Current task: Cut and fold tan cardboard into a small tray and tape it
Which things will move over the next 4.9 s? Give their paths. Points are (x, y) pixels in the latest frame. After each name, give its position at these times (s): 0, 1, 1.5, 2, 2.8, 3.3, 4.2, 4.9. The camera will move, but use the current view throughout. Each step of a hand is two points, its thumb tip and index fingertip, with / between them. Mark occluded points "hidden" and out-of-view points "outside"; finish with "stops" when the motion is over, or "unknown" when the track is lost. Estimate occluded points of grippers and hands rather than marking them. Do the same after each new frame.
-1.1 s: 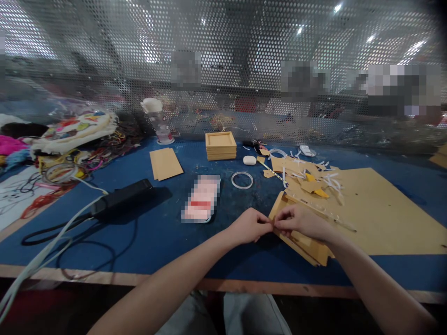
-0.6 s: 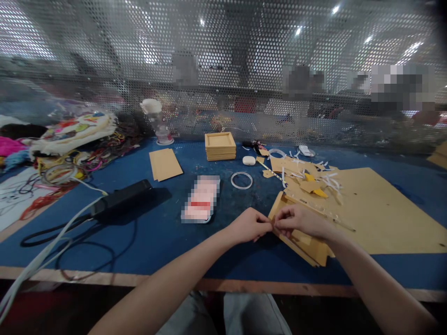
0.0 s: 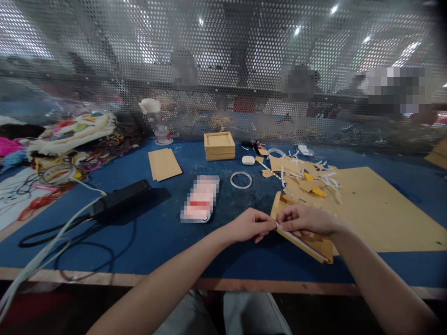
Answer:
tan cardboard tray: (302, 230) (303, 230) (303, 230) (298, 225) (297, 227) (297, 226) (297, 227) (278, 202)
white tape backing strip: (302, 243) (304, 244) (304, 244) (296, 239) (294, 246) (295, 247) (293, 242) (300, 203)
left hand: (280, 226)/(271, 235) (282, 229)/(280, 238) (281, 230)/(279, 238) (275, 223)/(271, 236) (275, 226)/(270, 237) (277, 225)/(270, 238) (278, 229)/(275, 232) (263, 215)/(260, 218)
right hand: (279, 229)/(283, 232) (282, 231)/(286, 234) (281, 233)/(285, 235) (276, 223)/(278, 223) (276, 228)/(276, 225) (279, 229)/(276, 226) (276, 223)/(277, 222) (301, 188)/(306, 189)

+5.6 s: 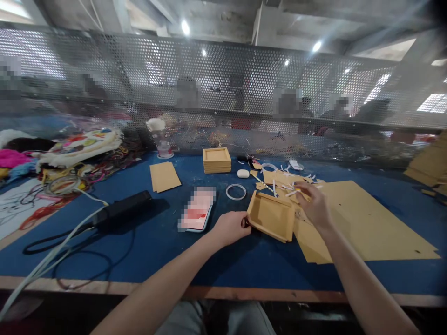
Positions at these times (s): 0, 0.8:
right hand: (298, 193)/(295, 187) (266, 223)/(267, 227)

